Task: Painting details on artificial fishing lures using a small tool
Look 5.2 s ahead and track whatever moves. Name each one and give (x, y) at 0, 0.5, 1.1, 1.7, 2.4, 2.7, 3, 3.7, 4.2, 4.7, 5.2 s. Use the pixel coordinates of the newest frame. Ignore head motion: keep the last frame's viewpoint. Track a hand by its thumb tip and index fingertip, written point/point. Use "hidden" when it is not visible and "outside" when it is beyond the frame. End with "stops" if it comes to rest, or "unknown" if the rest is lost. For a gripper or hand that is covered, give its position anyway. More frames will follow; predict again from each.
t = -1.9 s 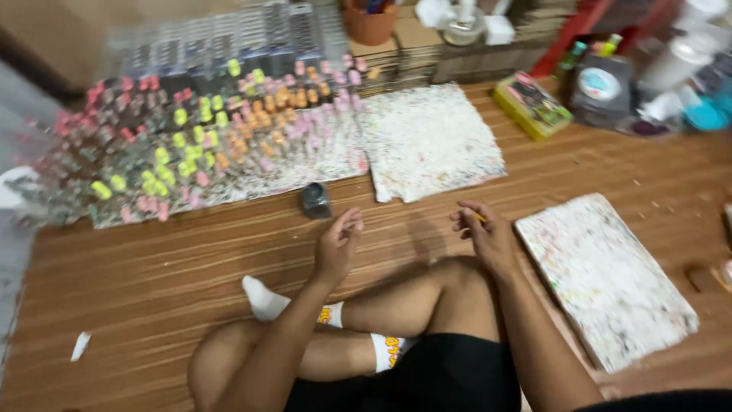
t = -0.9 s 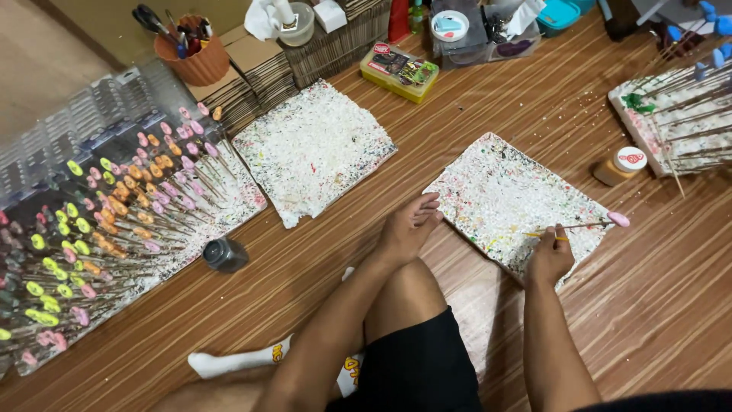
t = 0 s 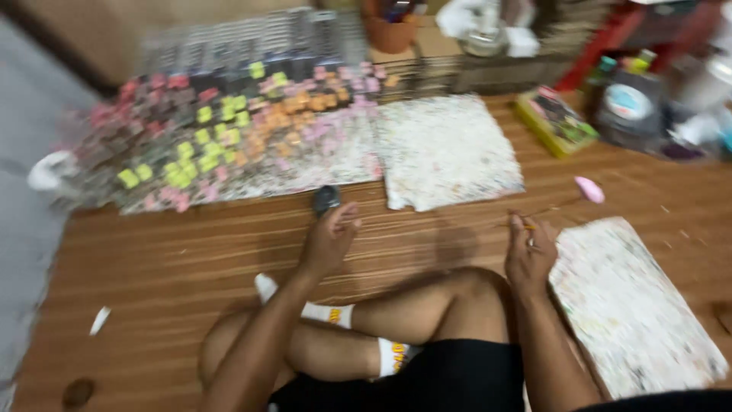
pink fishing lure on a wooden stick: (589, 189) (288, 175) (257, 165) (261, 168) (284, 190) (288, 204) (292, 207) (295, 210) stops
thin yellow paintbrush: (526, 225) (315, 214) (323, 185) (318, 192) (322, 175) (315, 186) (311, 188) (311, 190) (312, 188) (311, 186) (311, 182)
left hand: (359, 225)/(355, 205) (295, 204)/(291, 188) (262, 188)/(273, 182) (258, 189)/(269, 181) (275, 199)/(287, 197) (280, 208)/(293, 208) (281, 211)/(294, 212) stops
right hand: (512, 218)/(512, 213) (306, 219)/(309, 221) (320, 182)/(318, 186) (313, 194)/(313, 192) (324, 169)/(312, 176) (302, 192)/(301, 192) (297, 194)/(297, 195) (297, 194)/(296, 197) (296, 191)/(297, 195) (297, 190)/(297, 193) (300, 184)/(298, 189)

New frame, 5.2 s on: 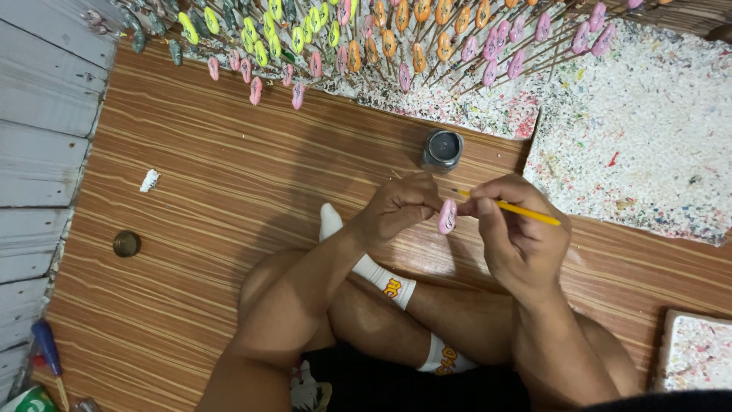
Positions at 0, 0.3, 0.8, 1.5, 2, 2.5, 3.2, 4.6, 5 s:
pink fishing lure on a wooden stick: (447, 216) (442, 206) (442, 207) (405, 147) (399, 122) (402, 125) (434, 134) (427, 132) (430, 140)
thin yellow paintbrush: (508, 206) (496, 230) (497, 233) (489, 148) (461, 156) (471, 152) (508, 177) (520, 181) (523, 182)
left hand: (430, 212)/(444, 218) (427, 207)/(443, 214) (428, 206)/(442, 213) (397, 167)/(419, 165) (393, 160)/(410, 142) (394, 165)/(410, 148) (418, 174)/(435, 157) (418, 174)/(434, 155) (429, 176)/(443, 159)
right hand: (488, 201)/(479, 204) (469, 222)/(463, 221) (467, 225)/(464, 228) (488, 144)/(483, 144) (455, 159)/(456, 152) (473, 151)/(468, 145) (512, 177)/(507, 171) (526, 180)/(522, 173) (528, 180)/(523, 170)

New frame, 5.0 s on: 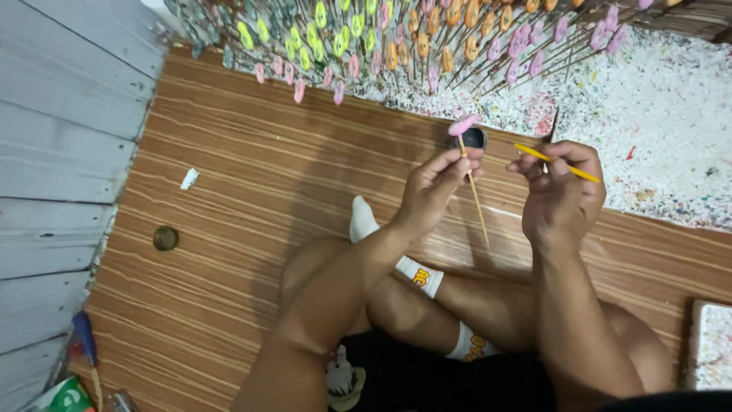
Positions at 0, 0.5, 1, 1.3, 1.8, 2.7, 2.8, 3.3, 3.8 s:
pink fishing lure on a wooden stick: (462, 126) (454, 126) (470, 131) (476, 133) (475, 133) (478, 136) (477, 137) (477, 133) (433, 100)
thin yellow paintbrush: (555, 162) (528, 155) (516, 153) (518, 152) (520, 156) (530, 161) (527, 163) (529, 174) (497, 136)
left hand: (461, 160)/(474, 145) (462, 160)/(474, 150) (475, 166)/(484, 159) (487, 169)/(496, 161) (479, 166)/(488, 164) (490, 169)/(500, 167) (489, 169)/(496, 168) (487, 173)/(494, 169) (429, 134)/(444, 122)
right hand: (560, 160)/(553, 152) (534, 154)/(525, 144) (507, 149)/(507, 143) (501, 147)/(500, 145) (506, 149)/(506, 149) (520, 154)/(519, 155) (514, 153)/(512, 154) (517, 164)/(514, 166) (497, 136)/(493, 133)

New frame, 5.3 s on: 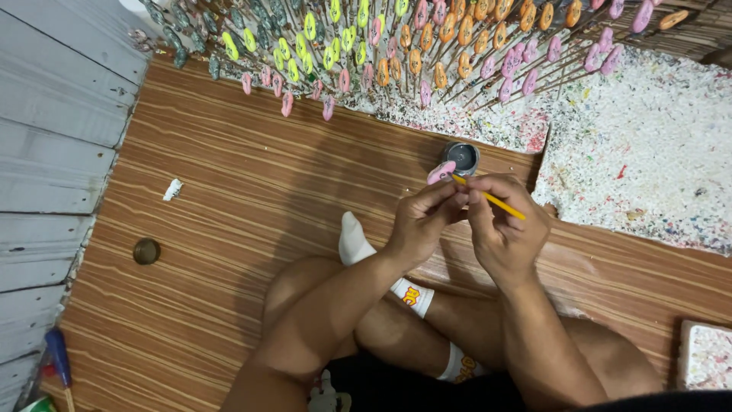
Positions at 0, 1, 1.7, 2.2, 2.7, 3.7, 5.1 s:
pink fishing lure on a wooden stick: (440, 173) (442, 174) (440, 166) (491, 205) (660, 126) (716, 13) outside
thin yellow paintbrush: (487, 196) (478, 204) (512, 212) (489, 242) (583, 174) (615, 61) (592, 52)
left hand: (463, 197)/(467, 191) (461, 203)/(466, 193) (451, 186)/(448, 174) (481, 219)/(475, 206) (514, 179)/(515, 155) (532, 168)/(522, 135) (528, 165)/(520, 135)
right hand: (474, 189)/(472, 185) (465, 198)/(465, 198) (493, 198)/(484, 190) (469, 231)/(470, 224) (570, 156)/(575, 153) (611, 38)/(614, 40) (587, 33)/(592, 27)

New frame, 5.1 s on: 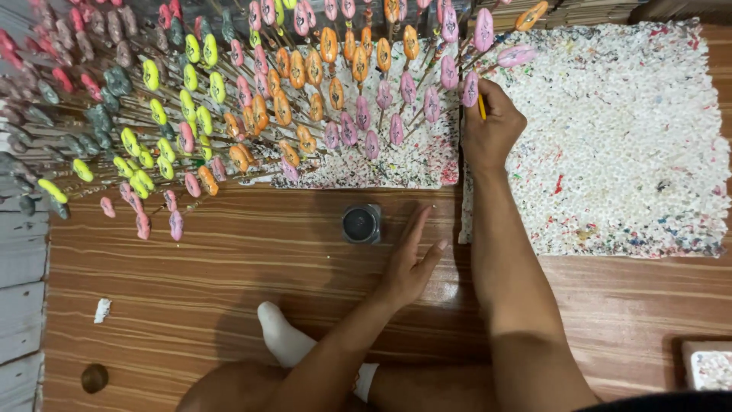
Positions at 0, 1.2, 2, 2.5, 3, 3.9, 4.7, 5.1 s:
thin yellow paintbrush: (480, 104) (456, 173) (430, 234) (400, 261) (392, 274) (401, 302) (389, 290) (394, 281)
left hand: (442, 243)/(431, 205) (423, 261)/(408, 225) (380, 257)/(386, 240) (387, 265)/(389, 255) (384, 271)/(378, 262) (386, 304)/(371, 290) (359, 270)/(351, 267) (349, 256)/(347, 254)
right hand: (467, 86)/(473, 78) (453, 179)/(454, 185) (433, 241)/(436, 235) (407, 266)/(408, 259) (400, 281)/(409, 275) (418, 300)/(431, 300) (399, 300)/(414, 278) (396, 295)/(415, 250)

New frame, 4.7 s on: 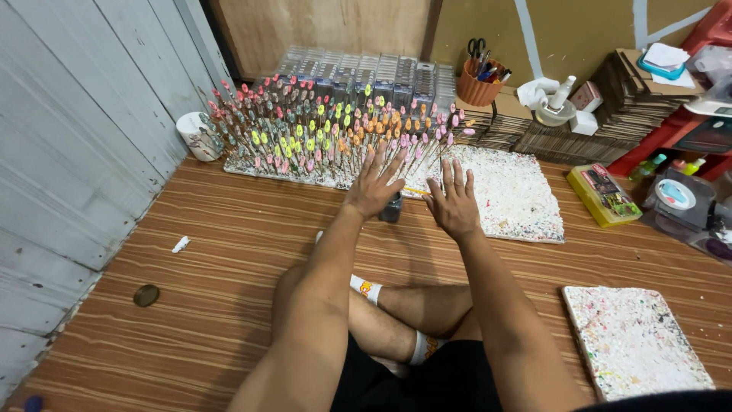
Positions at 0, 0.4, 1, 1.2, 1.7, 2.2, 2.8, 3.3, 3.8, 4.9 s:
thin yellow paintbrush: (416, 191) (419, 189) (416, 189) (416, 190) (416, 186) (419, 183) (424, 181) (424, 178) (413, 173) (290, 193)
left hand: (402, 182)/(399, 178) (395, 180)/(396, 177) (402, 189)/(391, 179) (405, 192)/(393, 181) (397, 180)/(392, 177) (401, 175)/(398, 172) (407, 177)/(405, 170) (408, 173)/(403, 168) (397, 175)/(393, 167) (278, 196)/(270, 191)
right hand: (422, 193)/(431, 178) (420, 192)/(434, 162) (418, 192)/(416, 165) (417, 192)/(416, 165) (415, 190)/(428, 157) (420, 186)/(434, 153) (423, 184)/(426, 157) (423, 181)/(447, 145) (418, 178)/(448, 145) (301, 191)/(318, 149)

